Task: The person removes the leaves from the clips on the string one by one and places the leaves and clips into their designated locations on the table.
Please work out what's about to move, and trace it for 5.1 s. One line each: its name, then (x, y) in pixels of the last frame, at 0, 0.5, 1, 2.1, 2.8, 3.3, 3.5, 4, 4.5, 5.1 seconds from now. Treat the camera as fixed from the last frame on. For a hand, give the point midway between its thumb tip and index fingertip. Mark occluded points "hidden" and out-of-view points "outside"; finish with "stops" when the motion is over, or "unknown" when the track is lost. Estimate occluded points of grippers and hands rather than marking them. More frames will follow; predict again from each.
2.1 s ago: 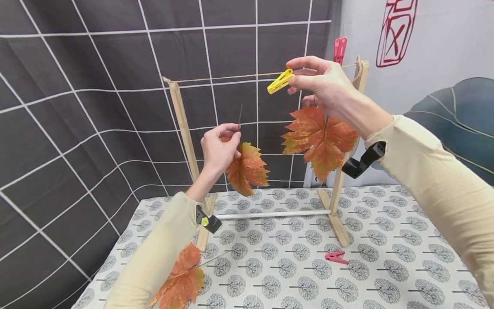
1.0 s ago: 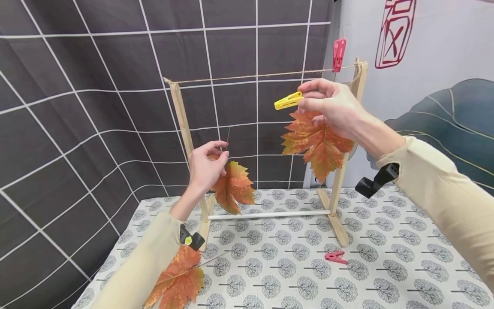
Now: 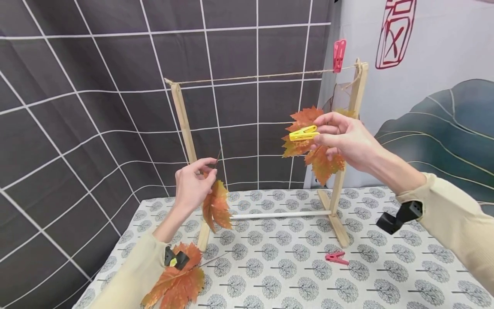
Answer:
yellow clothespin: (303, 134) (309, 147) (315, 160) (330, 185) (332, 197) (337, 204) (339, 206) (342, 222) (342, 234) (343, 243)
orange maple leaf: (217, 206) (208, 216) (203, 224) (185, 247) (177, 257) (173, 262) (173, 263) (172, 272) (173, 279) (175, 282)
left hand: (218, 166) (215, 175) (213, 182) (200, 200) (198, 211) (195, 218) (195, 219) (195, 227) (196, 234) (198, 240)
right hand: (319, 131) (324, 145) (331, 161) (345, 188) (347, 199) (351, 206) (354, 209) (357, 225) (356, 237) (357, 246)

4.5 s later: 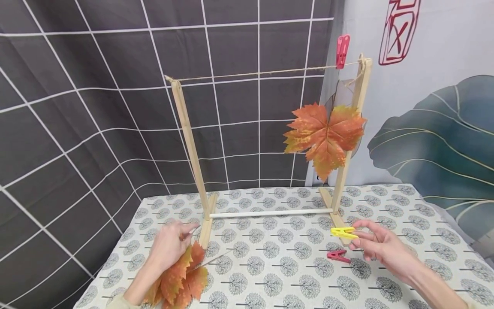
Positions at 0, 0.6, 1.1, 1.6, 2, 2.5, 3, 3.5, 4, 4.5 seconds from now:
yellow clothespin: (344, 233) (346, 242) (346, 251) (346, 258) (345, 262) (345, 264) (344, 268) (344, 270) stops
left hand: (197, 232) (199, 238) (201, 244) (205, 249) (207, 249) (208, 250) (209, 251) (208, 251) (213, 246) (238, 215)
right hand: (358, 236) (359, 245) (361, 255) (360, 262) (358, 266) (359, 270) (358, 271) (357, 273) (361, 261) (366, 223)

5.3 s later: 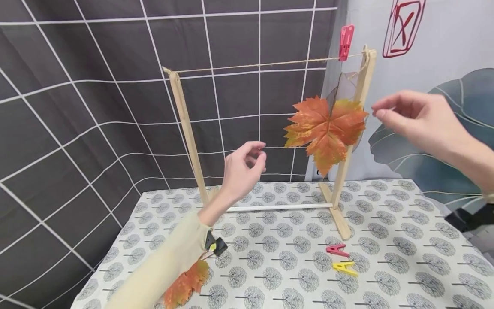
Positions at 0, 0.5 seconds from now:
left hand: (268, 151) (290, 121)
right hand: (381, 115) (386, 68)

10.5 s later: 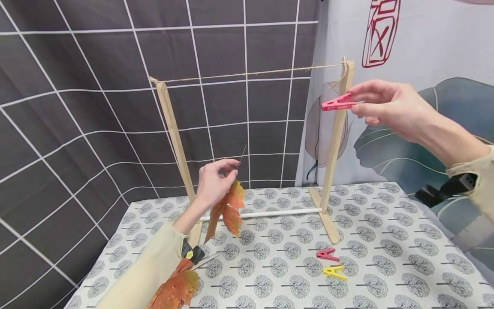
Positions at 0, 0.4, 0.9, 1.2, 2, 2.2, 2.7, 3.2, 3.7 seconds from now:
pink clothespin: (338, 103) (340, 117) (342, 136) (340, 145) (343, 177) (343, 185) (340, 205) (342, 223) (343, 240)
orange maple leaf: (228, 210) (221, 218) (213, 226) (209, 231) (189, 250) (186, 252) (179, 259) (172, 269) (171, 276)
left hand: (240, 167) (234, 177) (227, 185) (224, 190) (211, 205) (208, 207) (203, 214) (198, 223) (196, 229)
right hand: (354, 103) (356, 117) (357, 136) (355, 146) (360, 179) (359, 187) (355, 207) (358, 224) (358, 239)

